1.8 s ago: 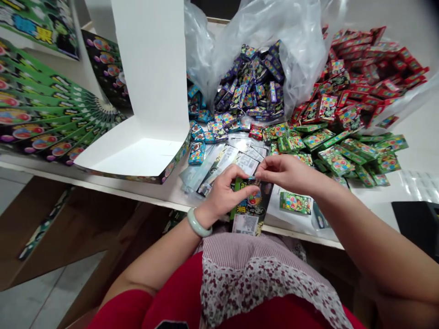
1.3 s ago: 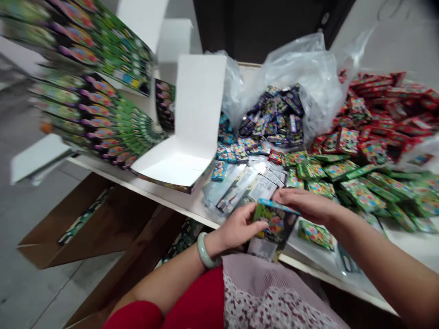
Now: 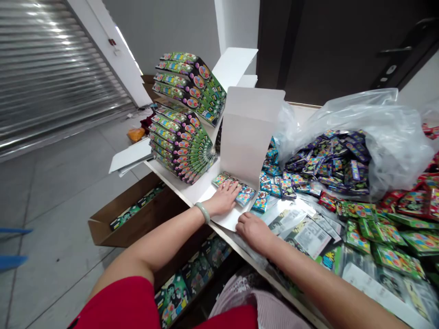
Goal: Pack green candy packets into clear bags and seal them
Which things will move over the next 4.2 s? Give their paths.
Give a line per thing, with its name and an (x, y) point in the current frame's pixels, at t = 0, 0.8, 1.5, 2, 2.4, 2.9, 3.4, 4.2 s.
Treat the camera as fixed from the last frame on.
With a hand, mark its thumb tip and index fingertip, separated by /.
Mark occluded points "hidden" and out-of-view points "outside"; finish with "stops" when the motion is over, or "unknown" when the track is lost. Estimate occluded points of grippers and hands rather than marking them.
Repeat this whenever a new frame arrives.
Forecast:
clear bag with black-green printed card: hidden (290, 245) (316, 236) (340, 234) (336, 227) (335, 243) (338, 242) (351, 302)
left hand: (233, 199)/(241, 187) (251, 194)/(252, 183) (305, 222)/(306, 224) (324, 218)/(325, 216) (321, 216)/(326, 209) (328, 218)/(326, 216) (321, 255)/(318, 247) (332, 252)/(332, 228)
right hand: (237, 231)/(240, 233) (276, 229)/(269, 213) (340, 223)/(338, 223) (365, 234)/(349, 228) (373, 223)/(360, 210) (355, 248)/(347, 232) (354, 246)/(367, 256) (383, 291)/(394, 263)

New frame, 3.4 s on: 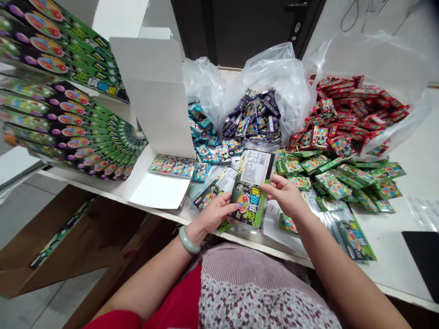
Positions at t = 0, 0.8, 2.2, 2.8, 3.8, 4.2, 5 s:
clear bag with black-green printed card: (251, 187) (255, 226) (252, 235) (257, 235) (263, 227) (264, 231) (258, 231)
left hand: (240, 202)/(242, 197) (244, 197)/(245, 179) (247, 204)/(251, 202) (251, 204)/(254, 200) (254, 193)/(254, 193) (261, 198)/(260, 198) (260, 200)/(259, 194)
right hand: (259, 187)/(270, 190) (273, 210)/(280, 188) (273, 206)/(273, 206) (278, 208)/(277, 209) (292, 202)/(292, 204) (291, 193)/(294, 198) (258, 193)/(262, 195)

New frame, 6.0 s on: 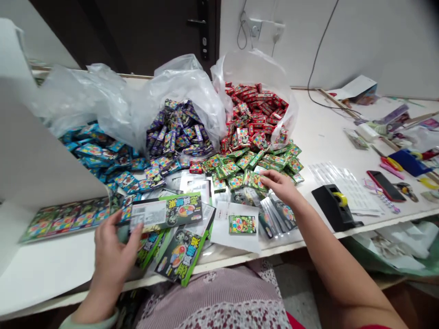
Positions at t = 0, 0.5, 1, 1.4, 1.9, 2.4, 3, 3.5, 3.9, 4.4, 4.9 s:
clear bag with black-green printed card: (166, 212) (154, 223) (153, 220) (154, 225) (153, 226) (154, 228) (157, 233) (162, 228) (162, 234) (167, 233) (174, 215)
green candy packet: (257, 181) (195, 207) (214, 203) (211, 204) (200, 219) (195, 220) (199, 222) (201, 215) (198, 229) (197, 229) (198, 202)
left hand: (144, 220)/(128, 209) (196, 211)/(194, 206) (168, 254)/(175, 206) (159, 289)/(181, 229) (167, 264)/(181, 224) (171, 246)/(168, 203) (174, 253)/(173, 208) (178, 249)/(176, 206) (174, 262)/(174, 209) (178, 257)/(176, 210) (183, 234)/(174, 198)
right hand: (259, 179)/(257, 178) (202, 224)/(203, 186) (219, 217)/(212, 189) (216, 217)/(210, 191) (207, 232)/(196, 208) (208, 229)/(187, 211) (214, 230)/(190, 215) (210, 227)/(196, 208) (209, 244)/(196, 222) (209, 239)/(191, 219) (195, 213)/(197, 200)

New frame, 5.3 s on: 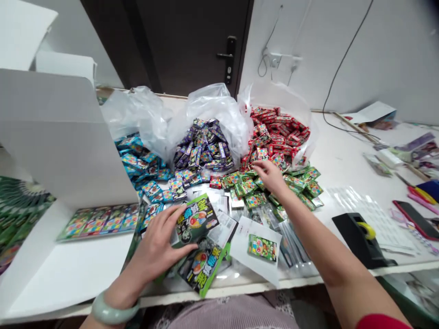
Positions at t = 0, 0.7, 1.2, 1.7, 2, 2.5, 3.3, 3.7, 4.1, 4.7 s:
clear bag with black-green printed card: (189, 224) (190, 216) (197, 226) (196, 232) (196, 225) (183, 228) (173, 222) (185, 219) (199, 225) (173, 244)
red candy packet: (262, 155) (250, 173) (236, 198) (228, 223) (219, 214) hidden hidden hidden hidden hidden
purple candy packet: hidden hidden hidden hidden hidden (187, 178) (206, 197) (221, 186) (222, 213) hidden
left hand: (195, 241)/(188, 207) (196, 234)/(185, 202) (204, 247)/(195, 209) (204, 254)/(195, 213) (203, 250)/(192, 211) (191, 250)/(175, 212) (183, 238)/(167, 208) (192, 239)/(178, 207) (202, 250)/(192, 210) (183, 277)/(161, 223)
right hand: (253, 170)/(250, 166) (252, 179)/(252, 173) (236, 208)/(241, 186) (232, 217)/(226, 205) (222, 216)/(219, 209) (194, 171)/(198, 166) (218, 210)/(203, 190) (222, 202)/(214, 172) (224, 233)/(207, 197) (167, 188)/(166, 186)

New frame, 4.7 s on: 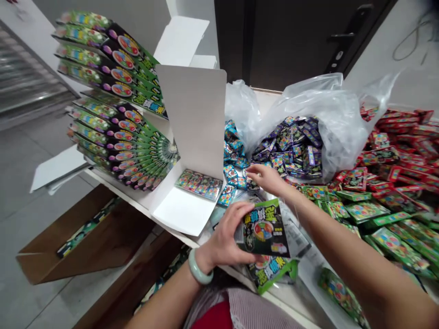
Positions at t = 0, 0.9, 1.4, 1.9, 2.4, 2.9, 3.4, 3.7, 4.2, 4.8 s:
clear bag with black-green printed card: (261, 230) (251, 209) (262, 212) (281, 227) (280, 230) (283, 230) (283, 234) (286, 271) (297, 290) (300, 297)
blue candy packet: (238, 178) (282, 203) (293, 198) (326, 234) (325, 235) (323, 232) (305, 213) (286, 227) (297, 246) (301, 261)
left hand: (264, 265)/(255, 207) (257, 230)/(246, 194) (266, 237)/(260, 199) (277, 251)/(280, 208) (277, 258)/(279, 211) (281, 260)/(282, 212) (285, 245)/(280, 206) (274, 254)/(267, 216) (279, 244)/(282, 242) (296, 252)/(290, 250)
right hand: (250, 174)/(249, 172) (284, 199)/(283, 191) (295, 213)/(288, 186) (321, 255)/(308, 211) (322, 259)/(310, 215) (312, 264)/(304, 207) (310, 232)/(309, 209) (304, 239)/(308, 228) (316, 254)/(315, 252) (306, 258)/(311, 260)

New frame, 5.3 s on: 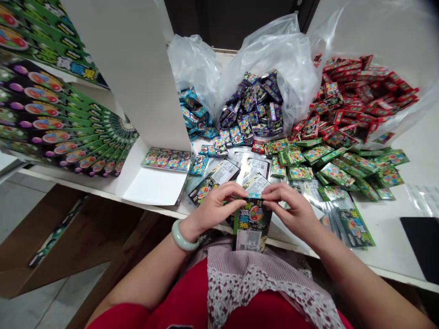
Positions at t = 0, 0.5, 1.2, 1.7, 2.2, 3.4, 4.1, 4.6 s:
clear bag with black-green printed card: (252, 223) (265, 215) (259, 214) (256, 219) (252, 218) (164, 156) (176, 154) (176, 154)
blue candy packet: (254, 196) (259, 186) (254, 184) hidden hidden hidden hidden hidden
left hand: (246, 201)/(249, 198) (243, 190)/(244, 189) (242, 187)/(243, 187) (251, 193)/(252, 193) (257, 193)/(252, 192) (178, 171)/(181, 154) (249, 201)/(248, 178) (285, 196)/(288, 194)
right hand: (267, 202)/(264, 202) (273, 193)/(268, 185) (298, 191)/(294, 193) (260, 187)/(264, 192) (256, 187)/(262, 192) (280, 203)/(275, 206) (285, 180)/(285, 166) (310, 214)/(307, 207)

